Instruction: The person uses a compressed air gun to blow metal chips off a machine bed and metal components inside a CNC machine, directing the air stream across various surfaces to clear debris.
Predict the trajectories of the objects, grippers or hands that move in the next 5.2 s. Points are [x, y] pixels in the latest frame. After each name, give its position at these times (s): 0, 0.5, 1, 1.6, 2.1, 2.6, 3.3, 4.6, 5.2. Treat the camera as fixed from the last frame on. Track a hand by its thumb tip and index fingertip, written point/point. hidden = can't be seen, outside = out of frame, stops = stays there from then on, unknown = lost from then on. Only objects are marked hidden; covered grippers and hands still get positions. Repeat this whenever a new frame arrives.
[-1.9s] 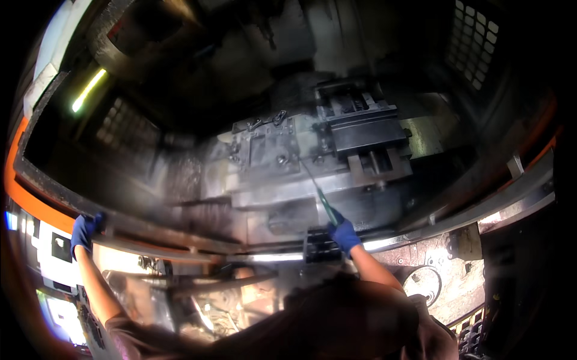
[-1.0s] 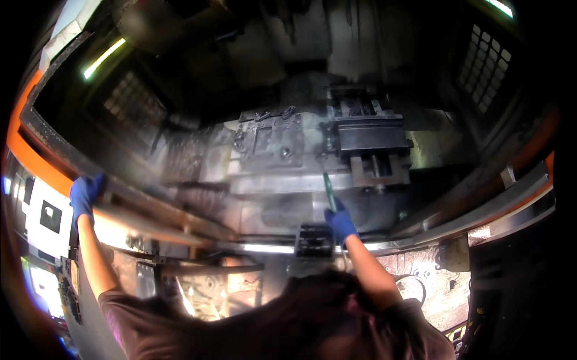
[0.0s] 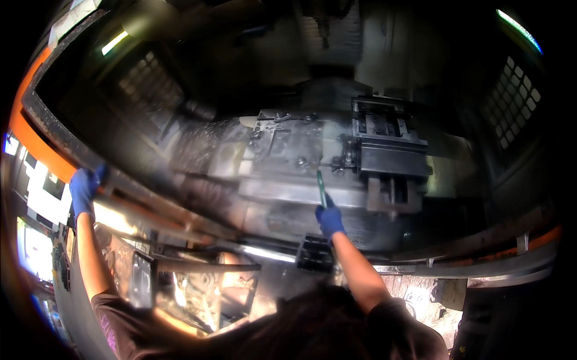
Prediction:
green compressed air gun: [322, 190] [305, 187] [307, 178] [308, 175] [301, 188] [305, 210] [294, 230] [298, 256] [306, 266]
left hand: [102, 164]/[93, 182] [102, 165]/[92, 182] [104, 165]/[98, 185] [105, 163]/[99, 184] [105, 163]/[100, 184] [105, 162]/[97, 182] [107, 163]/[99, 175] [106, 158]/[102, 176] [105, 156]/[97, 165]
right hand: [324, 205]/[321, 193] [306, 204]/[307, 192] [307, 195]/[309, 183] [306, 191]/[309, 177] [302, 207]/[304, 193] [307, 229]/[309, 214] [296, 247]/[298, 230] [296, 269]/[301, 259] [304, 282]/[312, 267]

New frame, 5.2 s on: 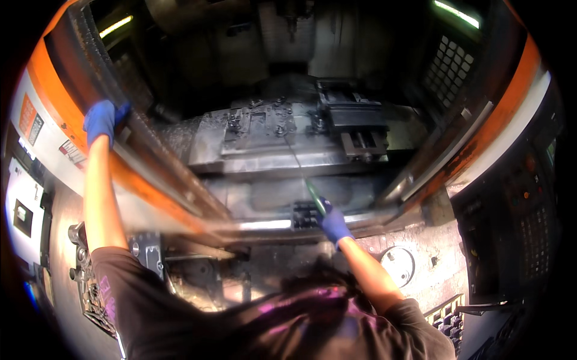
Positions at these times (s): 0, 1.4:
green compressed air gun: [316, 197] [366, 166]
left hand: [125, 103]/[109, 117] [102, 120]/[88, 141]
right hand: [318, 212]/[321, 198] [364, 176]/[366, 165]

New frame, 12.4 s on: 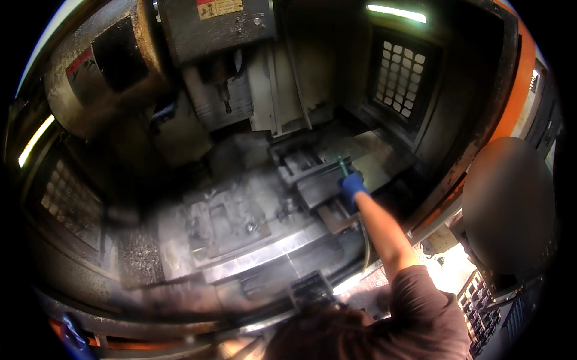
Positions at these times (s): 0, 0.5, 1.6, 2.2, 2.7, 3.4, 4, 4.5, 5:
green compressed air gun: [343, 167] [325, 182] [322, 191] [315, 181] [313, 179] [344, 175] [335, 211] [339, 219] [341, 192]
left hand: [68, 318]/[68, 323] [63, 307]/[74, 328] [67, 317]/[72, 328] [66, 317]/[72, 329] [61, 313]/[70, 328] [61, 311]/[69, 328] [65, 309]/[67, 324] [70, 303]/[71, 319] [71, 302]/[73, 318]
right hand: [341, 180]/[344, 176] [328, 195]/[326, 183] [328, 205]/[324, 193] [323, 194]/[317, 182] [320, 190]/[317, 180] [345, 188]/[343, 180] [340, 229]/[342, 223] [345, 238]/[341, 224] [342, 209]/[345, 208]

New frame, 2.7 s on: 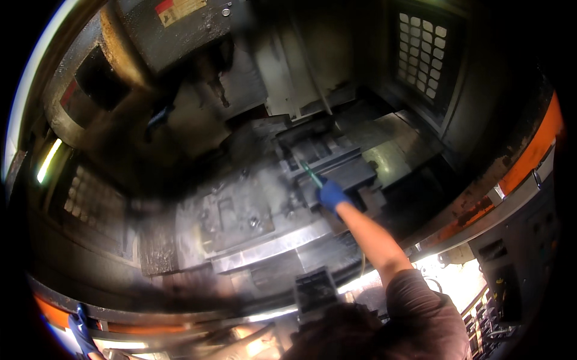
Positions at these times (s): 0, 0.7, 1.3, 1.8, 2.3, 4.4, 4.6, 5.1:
green compressed air gun: [313, 176] [350, 170] [329, 218] [330, 229] [336, 197] [366, 156] [372, 159] [297, 238]
right hand: [320, 189]/[318, 177] [350, 186]/[350, 176] [332, 238]/[336, 231] [334, 250]/[334, 233] [336, 216]/[342, 214] [378, 173]/[380, 174] [383, 178]/[386, 178] [310, 254]/[312, 250]

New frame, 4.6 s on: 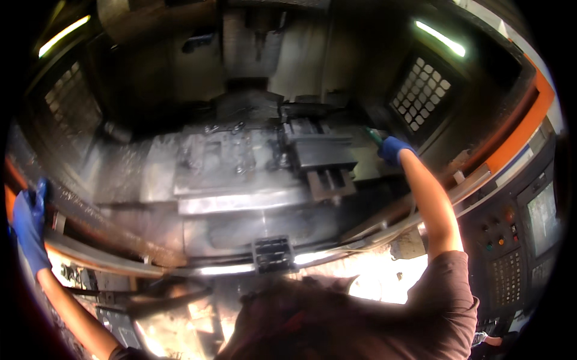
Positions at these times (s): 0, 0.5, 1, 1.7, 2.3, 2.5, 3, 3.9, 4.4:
green compressed air gun: [376, 138] [299, 181] [279, 179] [291, 164] [277, 168] [282, 172] [263, 179] [260, 174] [252, 149]
left hand: [39, 182]/[33, 195] [47, 172]/[38, 200] [48, 171]/[41, 191] [50, 169]/[46, 203] [49, 183]/[43, 208] [48, 191]/[44, 205] [54, 189]/[46, 196] [52, 192]/[45, 205] [47, 194]/[41, 203]
right hand: [380, 154]/[381, 155] [307, 198]/[307, 197] [282, 192]/[282, 196] [300, 182]/[300, 183] [286, 186]/[291, 185] [286, 187]/[289, 187] [271, 196]/[276, 195] [268, 189]/[273, 190] [272, 162]/[270, 162]

